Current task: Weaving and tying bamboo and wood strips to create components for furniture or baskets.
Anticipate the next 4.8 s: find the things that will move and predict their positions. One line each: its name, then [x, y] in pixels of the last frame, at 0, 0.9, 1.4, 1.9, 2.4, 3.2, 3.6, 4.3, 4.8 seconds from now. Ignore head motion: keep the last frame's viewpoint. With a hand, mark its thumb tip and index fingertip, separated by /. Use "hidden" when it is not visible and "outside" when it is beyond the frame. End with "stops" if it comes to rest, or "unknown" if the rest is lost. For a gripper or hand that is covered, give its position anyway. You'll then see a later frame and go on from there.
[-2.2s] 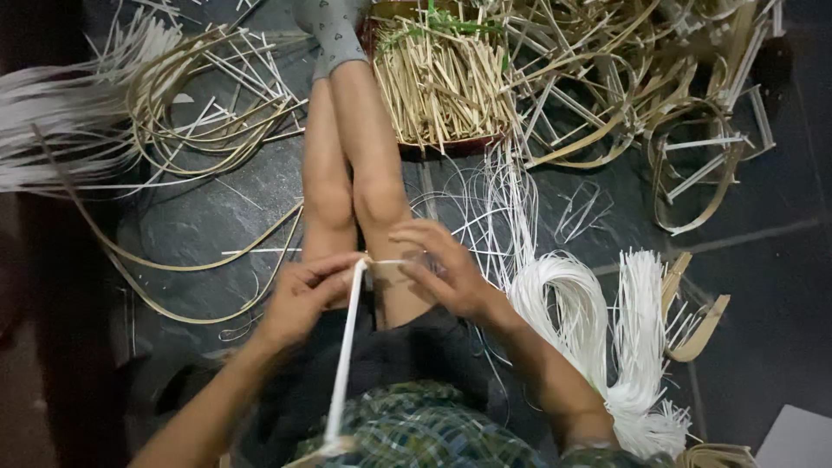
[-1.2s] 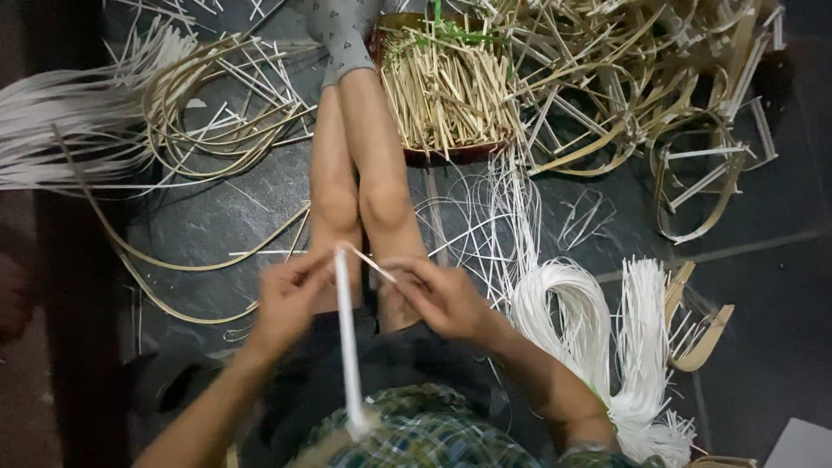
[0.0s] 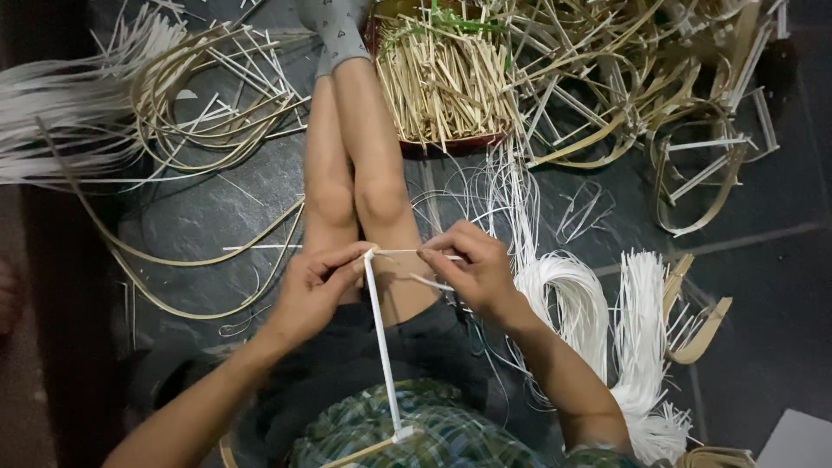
bent bamboo frame with white-wrapped crossbar: [387, 371] [411, 323] [314, 331] [379, 389] [325, 373] [369, 177] [366, 159] [447, 178] hidden
white binding strip: [413, 254] [553, 113] [366, 253] [361, 266] [300, 165] [403, 269] [403, 227] [483, 271] hidden
green-handled scissors: [471, 330] [471, 330] [471, 330] [471, 330] [471, 330] [471, 330] [460, 341] [452, 354] [481, 329]
left hand: [363, 264]/[376, 249] [388, 250]/[397, 250] [372, 274]/[392, 262] [396, 319]/[410, 317] [404, 327]/[420, 319] [355, 201]/[347, 221] [376, 226]/[382, 203] [424, 287]/[438, 275] [288, 174]/[286, 146]
right hand: [428, 255]/[427, 250] [535, 131]/[510, 81] [415, 276]/[410, 276] [402, 290]/[390, 280] [327, 223]/[332, 213] [444, 317]/[440, 312] [457, 361]/[472, 344] [435, 377]/[428, 343] [471, 329]/[481, 317]

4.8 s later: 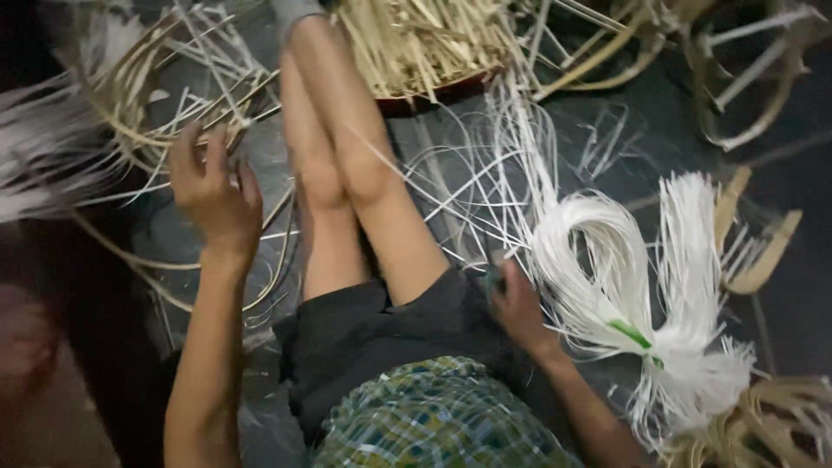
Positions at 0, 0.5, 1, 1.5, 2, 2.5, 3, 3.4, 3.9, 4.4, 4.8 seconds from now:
long curved bamboo strip: [175, 303] [184, 330] [139, 299] [256, 207] [268, 208] [268, 212] [235, 224] [231, 208] [219, 223] [161, 228] [209, 203]
short thin bamboo stick: hidden hidden hidden hidden hidden hidden [379, 71] [358, 180] [329, 231] [340, 146] hidden
left hand: [242, 156]/[227, 126] [262, 210]/[265, 211] [299, 247]/[303, 202] [369, 244]/[378, 217] [360, 238]/[367, 213] [352, 237]/[357, 212] [300, 232]/[295, 207] [288, 248]/[281, 226] [272, 279]/[259, 260] [267, 277]/[251, 262] [289, 270]/[280, 252]
right hand: [484, 280]/[495, 266] [473, 248]/[482, 249] [425, 100]/[433, 91] [419, 74]/[427, 72] [381, 76]/[389, 63] [380, 76]/[390, 64] [391, 77]/[386, 66] [361, 193]/[358, 176] [356, 199]/[343, 196] [402, 134]/[395, 131] [440, 71]/[447, 58]

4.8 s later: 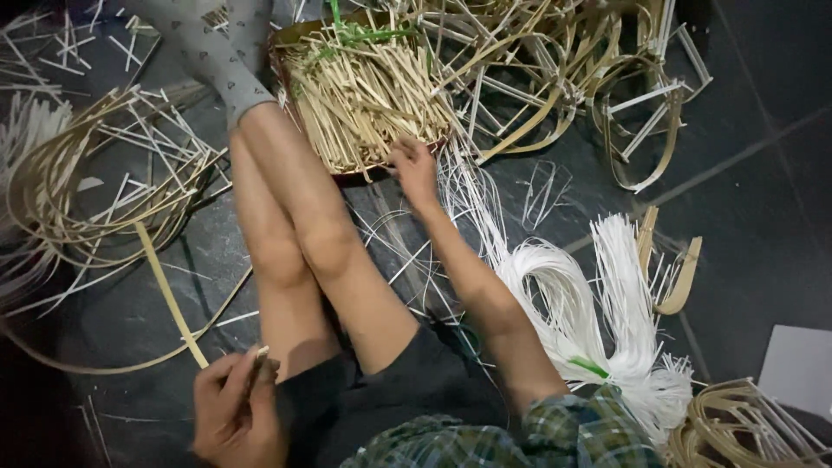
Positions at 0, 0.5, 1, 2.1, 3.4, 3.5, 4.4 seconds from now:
long curved bamboo strip: [175, 306] [196, 306] [197, 306] [207, 306] [166, 376] [174, 367] [192, 363]
short flat bamboo stick: hidden hidden hidden [376, 66] [239, 316] [248, 317] [260, 329]
left hand: [268, 366]/[258, 349] [282, 358]/[274, 341] [282, 355]/[272, 340] [282, 351]/[272, 331] [284, 378]/[274, 365] [288, 378]/[277, 365] [298, 381]/[288, 372]
right hand: [394, 150]/[399, 137] [407, 110]/[415, 109] [415, 104]/[419, 109] [372, 73]/[376, 63] [301, 355]/[287, 348] [289, 372]/[280, 355] [310, 375]/[298, 365]

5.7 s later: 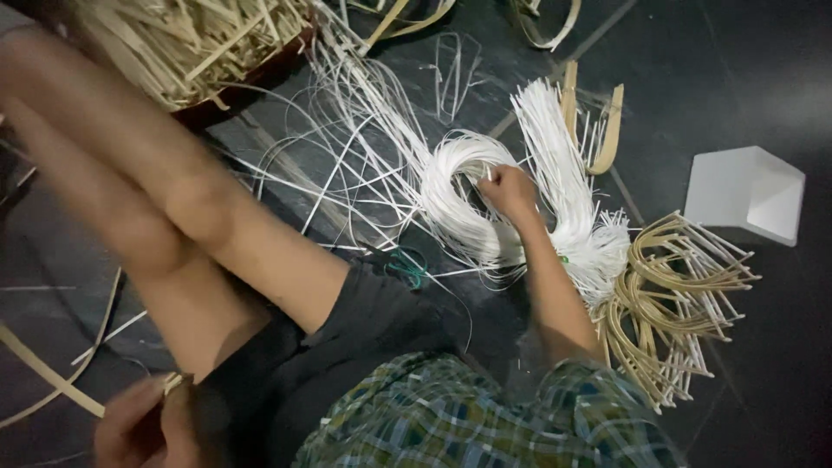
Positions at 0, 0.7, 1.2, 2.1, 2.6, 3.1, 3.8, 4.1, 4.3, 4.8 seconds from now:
long curved bamboo strip: [46, 371] hidden hidden outside outside outside outside outside outside outside
short flat bamboo stick: [172, 382] outside outside [254, 403] [200, 398] [135, 429] [128, 437] [133, 401] [137, 400] [146, 397]
second white binding strip: [486, 175] outside [213, 315] [151, 345] [177, 326] [170, 365] [163, 378] [144, 398] stops
left hand: [181, 390]/[162, 398] [130, 431]/[113, 422] outside [243, 424]/[243, 401] [199, 419]/[188, 400] [154, 414]/[131, 399] [148, 418]/[128, 403] [137, 412]/[120, 400] [159, 407]/[153, 387] [139, 409]/[134, 400]
right hand: [479, 183]/[491, 185] [53, 289]/outside [368, 215]/[365, 208] [117, 334]/[107, 335] [127, 323]/[108, 324] [165, 376]/[160, 370] [159, 392]/[148, 383] [171, 398]/[152, 393] [156, 389]/[145, 378] [183, 370]/[159, 374]

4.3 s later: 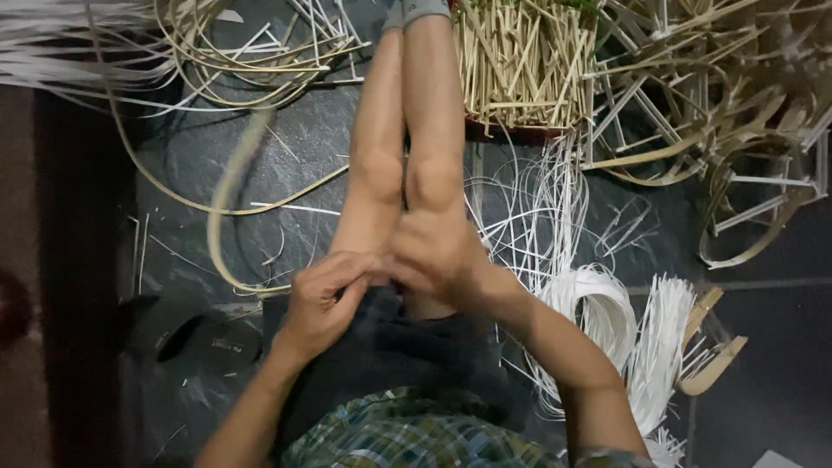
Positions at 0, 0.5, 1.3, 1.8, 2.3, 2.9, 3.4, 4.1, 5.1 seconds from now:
long curved bamboo strip: [214, 234] [231, 236] [243, 223] [214, 221] [202, 228] [209, 197] [218, 237] [220, 193] [390, 109]
short flat bamboo stick: [366, 260] [370, 263] [279, 289] [263, 297] [247, 299] [250, 282] [324, 288] [427, 296] [338, 73]
second white binding strip: [376, 263] [372, 262] [402, 283] [395, 277] [395, 282] [389, 272] [426, 255] [419, 287] [381, 114]
left hand: [364, 276]/[377, 262] [360, 266]/[363, 259] [388, 278]/[391, 268] [377, 285]/[381, 271] [377, 304]/[378, 288] [387, 283]/[378, 273] [380, 307]/[377, 294] [336, 338]/[353, 300] [295, 115]/[301, 104]
right hand: [387, 265]/[388, 253] [400, 268]/[394, 258] [386, 320]/[407, 322] [397, 286]/[393, 299] [405, 258]/[398, 270] [378, 296]/[369, 304] [377, 268]/[375, 237] [481, 289]/[486, 272] [670, 232]/[661, 206]

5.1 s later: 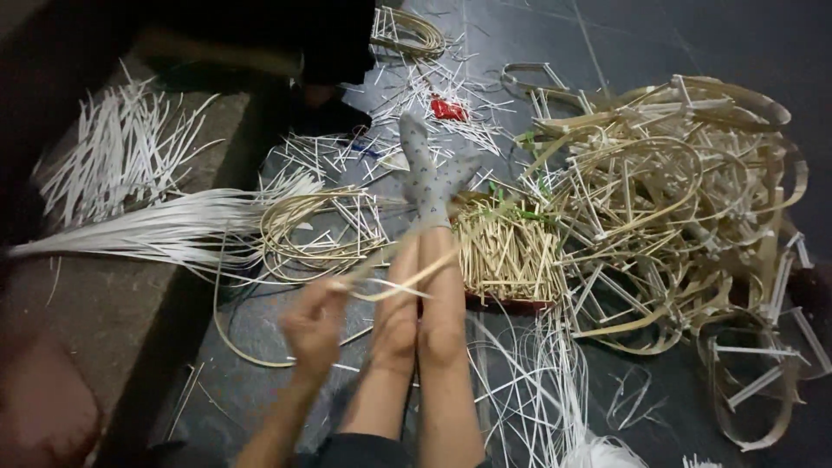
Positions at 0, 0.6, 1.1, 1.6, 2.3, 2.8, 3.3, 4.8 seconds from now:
long curved bamboo strip: [403, 283] [423, 303] [431, 296] [408, 281] [419, 303] [409, 294] [418, 295] [432, 286]
short flat bamboo stick: [370, 264] [430, 302] hidden hidden [427, 313] [500, 341] [444, 329] [448, 325]
second white binding strip: [397, 287] [414, 346] [412, 373] [412, 357] [390, 368] [394, 364] [426, 370] [396, 370]
left hand: [341, 289]/[346, 282] [388, 351]/[394, 344] [389, 359]/[396, 353] [405, 377]/[404, 357] [373, 366]/[382, 355] [385, 380]/[387, 357] [378, 374]/[386, 357] [383, 371]/[390, 352]
right hand: [654, 378]/[641, 356] [429, 340]/[437, 292] [430, 390]/[420, 391] [413, 338]/[421, 339] [408, 394]/[398, 387] [398, 339]/[410, 340] [452, 342]/[441, 342] [402, 386]/[405, 371]

